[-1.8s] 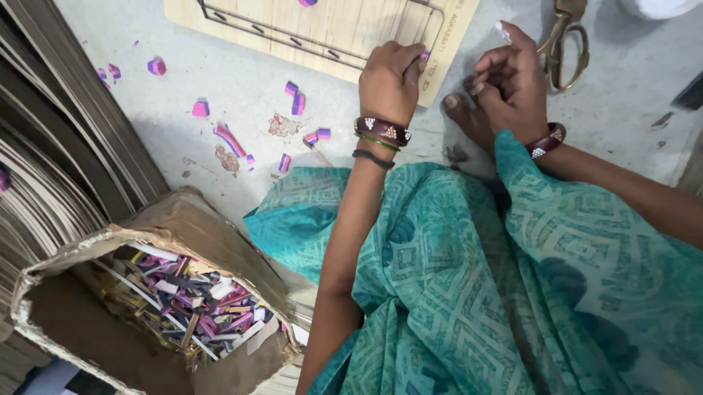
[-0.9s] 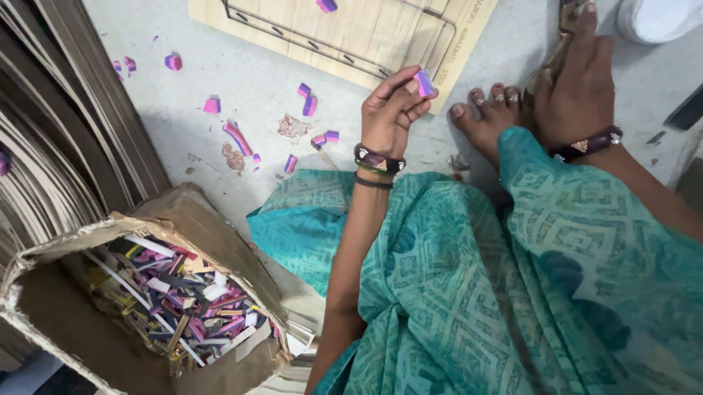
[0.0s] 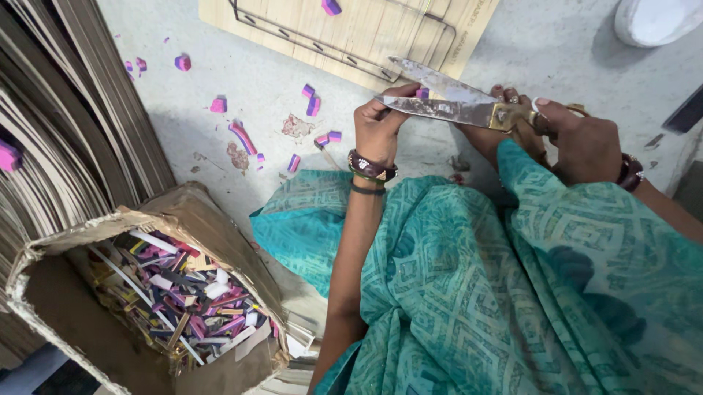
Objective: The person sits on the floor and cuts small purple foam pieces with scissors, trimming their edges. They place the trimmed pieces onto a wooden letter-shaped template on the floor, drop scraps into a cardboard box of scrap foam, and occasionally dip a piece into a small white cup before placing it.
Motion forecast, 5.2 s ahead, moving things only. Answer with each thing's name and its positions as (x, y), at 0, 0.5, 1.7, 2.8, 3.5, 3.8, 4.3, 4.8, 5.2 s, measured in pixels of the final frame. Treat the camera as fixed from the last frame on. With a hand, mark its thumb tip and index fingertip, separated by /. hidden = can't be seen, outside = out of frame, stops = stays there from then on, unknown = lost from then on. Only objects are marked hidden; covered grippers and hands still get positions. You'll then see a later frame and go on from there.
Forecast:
brass-handled scissors: (494, 114) (488, 117) (511, 120) (633, 73) (618, 75) (600, 73) (582, 63) (612, 12) outside
pink and purple foam block: (423, 93) hidden (482, 93) (444, 66) (435, 73) (438, 71) (436, 67) (429, 49) (429, 49)
left hand: (412, 110)/(412, 90) (411, 110)/(394, 78) (451, 115)/(429, 72) (416, 80)/(420, 71) (405, 84)/(407, 78) (410, 85)/(412, 80) (424, 69)/(423, 69) (327, 128)/(326, 116) (427, 86)/(389, 51)
right hand: (523, 146)/(536, 104) (535, 150)/(530, 112) (524, 166)/(553, 106) (572, 134)/(655, 71) (565, 126)/(637, 70) (559, 125)/(620, 75) (548, 104)/(610, 63) (595, 47)/(652, 1) (655, 8)/outside

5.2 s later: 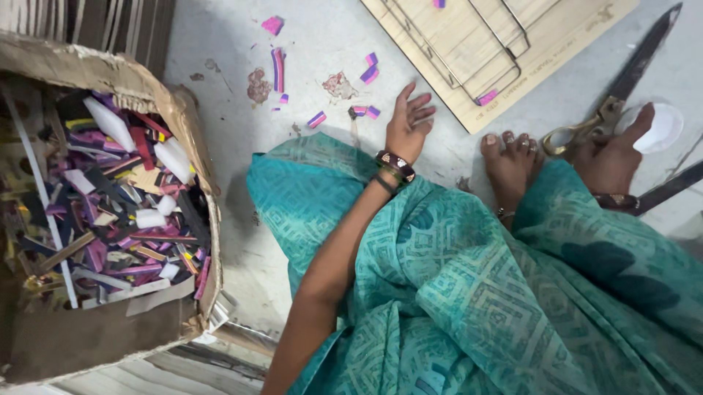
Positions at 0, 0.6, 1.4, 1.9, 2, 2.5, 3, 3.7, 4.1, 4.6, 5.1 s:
small pink and purple foam cube: (372, 112) (372, 112) (374, 113) (414, 124) stops
purple foam wedge: (439, 3) hidden hidden hidden hidden hidden hidden (443, 68) (453, 108) (458, 127) (450, 133)
left hand: (431, 125)/(415, 81) (454, 125)/(436, 71) (365, 114)/(364, 106) (399, 129)/(405, 118) (408, 134)/(415, 123) (352, 93)/(343, 74) (390, 32)/(389, 6) (419, 86)/(429, 58) (433, 118)/(442, 93) (435, 128)/(445, 115) (428, 131)/(437, 121)
right hand: (593, 147)/(653, 113) (558, 119)/(614, 81) (541, 139)/(577, 106) (604, 156)/(631, 135) (515, 140)/(533, 130) (486, 153)/(490, 152) (476, 155)/(489, 152) (589, 146)/(582, 124) (509, 152)/(509, 116) (487, 158)/(465, 125) (476, 159)/(453, 149)

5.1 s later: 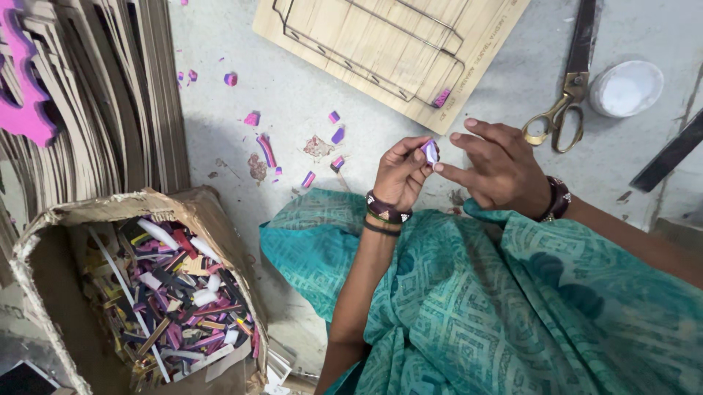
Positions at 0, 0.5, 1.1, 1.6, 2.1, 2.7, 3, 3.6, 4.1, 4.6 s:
purple foam wedge: (431, 151) (433, 155) (435, 123) (433, 124) (435, 119) (439, 116) (441, 114) (454, 100) (477, 100) (472, 101)
left hand: (420, 151)/(426, 139) (421, 158)/(426, 144) (426, 131)/(430, 120) (427, 131)/(429, 119) (431, 129)/(428, 126) (436, 125)/(434, 121) (437, 124)/(435, 120) (356, 133)/(353, 130) (357, 111)/(351, 109) (369, 112)/(363, 110)
right hand: (465, 168)/(435, 167) (475, 142)/(466, 119) (514, 166)/(511, 132) (508, 168)/(506, 134) (507, 170)/(503, 136) (506, 171)/(500, 141) (506, 172)/(500, 141) (496, 126)/(491, 96) (498, 100)/(515, 54) (503, 102)/(525, 46)

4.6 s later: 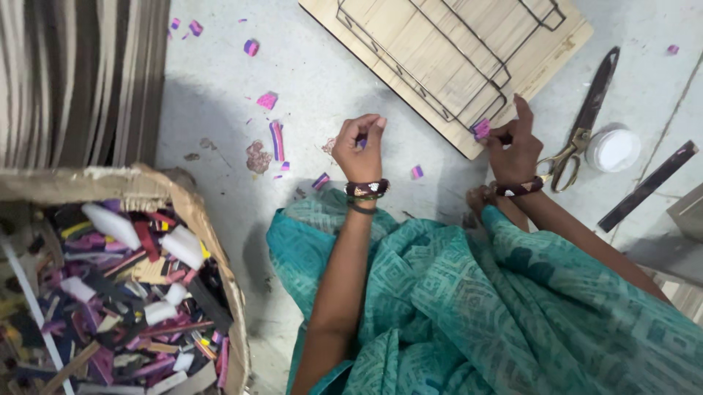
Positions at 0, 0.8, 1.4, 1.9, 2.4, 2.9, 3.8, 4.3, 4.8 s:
brass-handled scissors: (580, 137) (569, 138) (569, 131) (566, 138) (563, 144) (564, 123) (462, 161) (446, 194) (453, 185)
pink-topped foam chunk: (267, 100) (267, 100) (264, 94) (298, 95) (299, 102) (294, 106) (355, 131) (306, 125) (354, 126)
long striped foam strip: (277, 140) (277, 140) (282, 120) (286, 105) (283, 106) (277, 117) (273, 144) stops
left hand: (381, 121)/(376, 118) (214, 125)/(218, 129) (265, 91)/(252, 78) (295, 99)/(285, 90) (287, 107)/(277, 100) (288, 90)/(276, 90) (347, 131)/(339, 117) (301, 124)/(289, 114) (347, 127)/(338, 112)
right hand: (488, 137)/(520, 96) (475, 193)/(470, 170) (463, 205)/(461, 179) (531, 169)/(569, 139) (526, 171)/(566, 144) (531, 144)/(572, 127) (457, 185)/(477, 133) (448, 229)/(461, 166) (449, 223)/(469, 161)

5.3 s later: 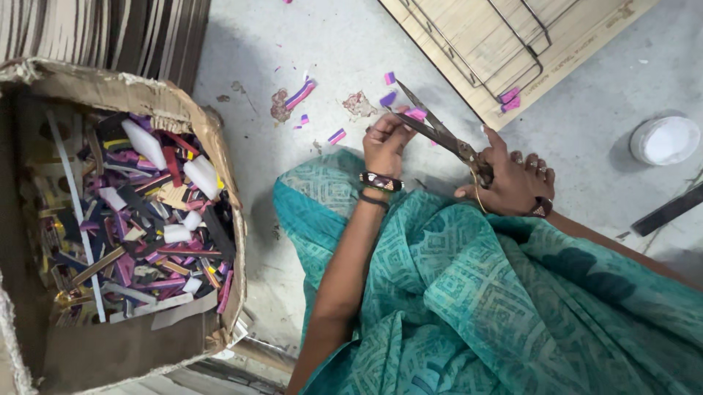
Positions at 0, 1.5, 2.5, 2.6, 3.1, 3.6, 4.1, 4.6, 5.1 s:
brass-handled scissors: (464, 150) (455, 151) (476, 148) (473, 150) (460, 151) (437, 140) (426, 132) (430, 127) (423, 115)
pink-topped foam chunk: (415, 114) (428, 121) (414, 124) (415, 125) (421, 125) (401, 116) (396, 114) (373, 111) (379, 113)
left hand: (406, 127)/(405, 111) (417, 128)/(416, 118) (403, 124)/(408, 115) (409, 127)/(410, 116) (415, 134)/(416, 117) (392, 122)/(387, 112) (391, 121)/(385, 118) (372, 112)/(367, 98) (376, 122)/(371, 105)
right hand: (459, 198)/(491, 128) (452, 175)/(468, 129) (462, 192)/(501, 125) (460, 195)/(500, 126) (455, 196)/(486, 132) (439, 168)/(451, 124) (424, 177)/(444, 104) (426, 159)/(444, 107) (438, 151)/(438, 96)

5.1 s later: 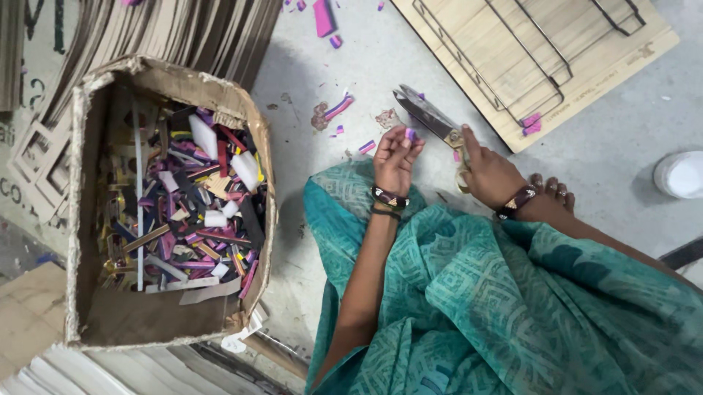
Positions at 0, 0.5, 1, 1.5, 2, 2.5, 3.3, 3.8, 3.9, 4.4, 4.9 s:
pink-topped foam chunk: (411, 135) (458, 166) (477, 178) (469, 175) (471, 180) (460, 169) (510, 114) (505, 113) (504, 113) stops
left hand: (407, 143)/(403, 127) (451, 170)/(455, 158) (466, 180)/(473, 170) (461, 178)/(466, 166) (460, 182)/(469, 170) (449, 172)/(456, 161) (500, 115)/(512, 108) (499, 114)/(505, 108) (499, 113)/(504, 108) (492, 104)/(499, 99) (497, 112)/(504, 110)
right hand: (464, 174)/(467, 122) (493, 195)/(500, 155) (488, 217)/(488, 166) (499, 210)/(485, 183) (506, 196)/(490, 159) (502, 197)/(481, 173) (485, 203)/(490, 195) (482, 208)/(483, 195) (482, 206)/(482, 196) (490, 207)/(491, 194) (490, 212)/(493, 197)

